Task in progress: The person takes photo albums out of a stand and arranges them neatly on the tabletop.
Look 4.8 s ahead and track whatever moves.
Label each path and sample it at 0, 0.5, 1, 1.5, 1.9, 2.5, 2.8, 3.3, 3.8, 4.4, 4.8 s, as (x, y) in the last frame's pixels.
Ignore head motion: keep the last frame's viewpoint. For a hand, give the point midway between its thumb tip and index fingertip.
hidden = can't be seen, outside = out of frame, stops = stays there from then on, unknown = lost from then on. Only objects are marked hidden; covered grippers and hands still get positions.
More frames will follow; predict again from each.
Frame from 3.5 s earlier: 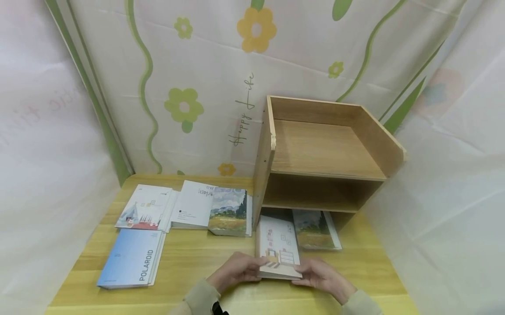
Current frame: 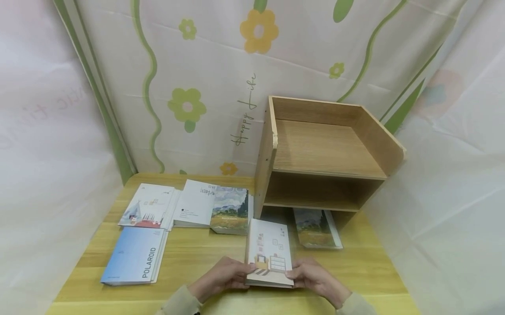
white photo album with cartoon room cover: (269, 252) (270, 250) (262, 252) (253, 255) (249, 258) (241, 260) (239, 262) (231, 264) (225, 267) (224, 265) (221, 264)
left hand: (254, 274) (254, 273) (246, 274) (236, 279) (232, 282) (223, 285) (219, 287) (212, 289) (205, 293) (204, 291) (200, 289)
right hand: (283, 276) (283, 276) (277, 278) (267, 282) (265, 285) (258, 288) (254, 290) (247, 291) (241, 293) (238, 289) (235, 286)

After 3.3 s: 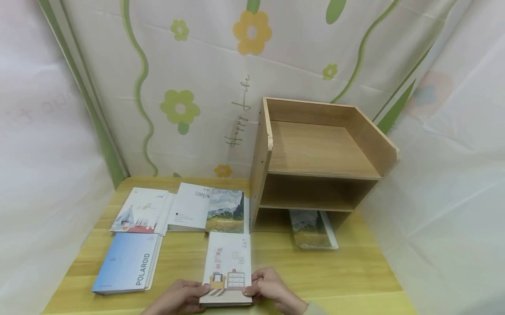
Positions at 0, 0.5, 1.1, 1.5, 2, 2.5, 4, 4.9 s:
white photo album with cartoon room cover: (227, 268) (221, 272) (220, 269) (217, 268) (215, 268) (211, 268) (183, 263) (176, 262)
left hand: (208, 294) (201, 298) (201, 296) (196, 294) (193, 290) (188, 278) (157, 272) (153, 272)
right hand: (244, 295) (238, 297) (235, 293) (232, 290) (229, 291) (227, 291) (198, 288) (193, 283)

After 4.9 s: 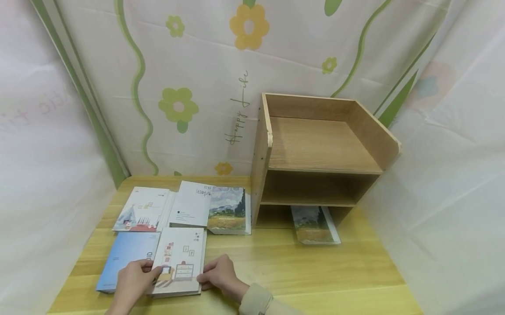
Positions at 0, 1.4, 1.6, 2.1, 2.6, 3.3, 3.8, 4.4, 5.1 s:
left hand: (156, 270) (157, 269) (157, 270) (157, 271) (157, 271) (157, 271) (156, 270) (176, 248) (201, 246)
right hand: (196, 281) (198, 281) (198, 281) (200, 283) (201, 278) (202, 277) (204, 274) (234, 260) (269, 251)

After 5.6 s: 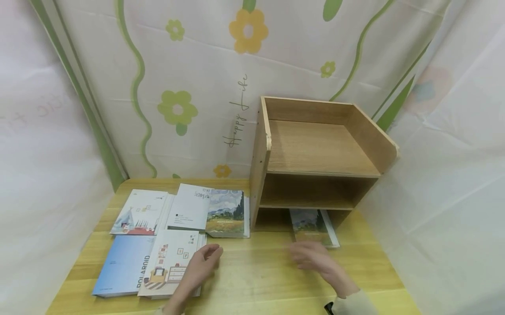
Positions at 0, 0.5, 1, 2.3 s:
left hand: (220, 250) (234, 251) (244, 248) (278, 235)
right hand: (292, 250) (313, 244) (324, 240) (338, 236)

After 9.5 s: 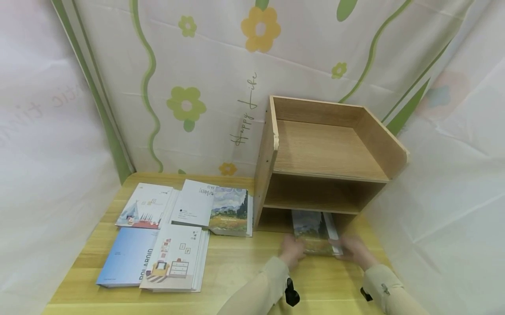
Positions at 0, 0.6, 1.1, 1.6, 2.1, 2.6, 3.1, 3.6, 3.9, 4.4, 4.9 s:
left hand: (300, 242) (299, 244) (297, 246) (296, 250) (298, 255) (299, 260) (301, 260) stops
right hand: (334, 246) (334, 249) (334, 252) (334, 256) (334, 259) stops

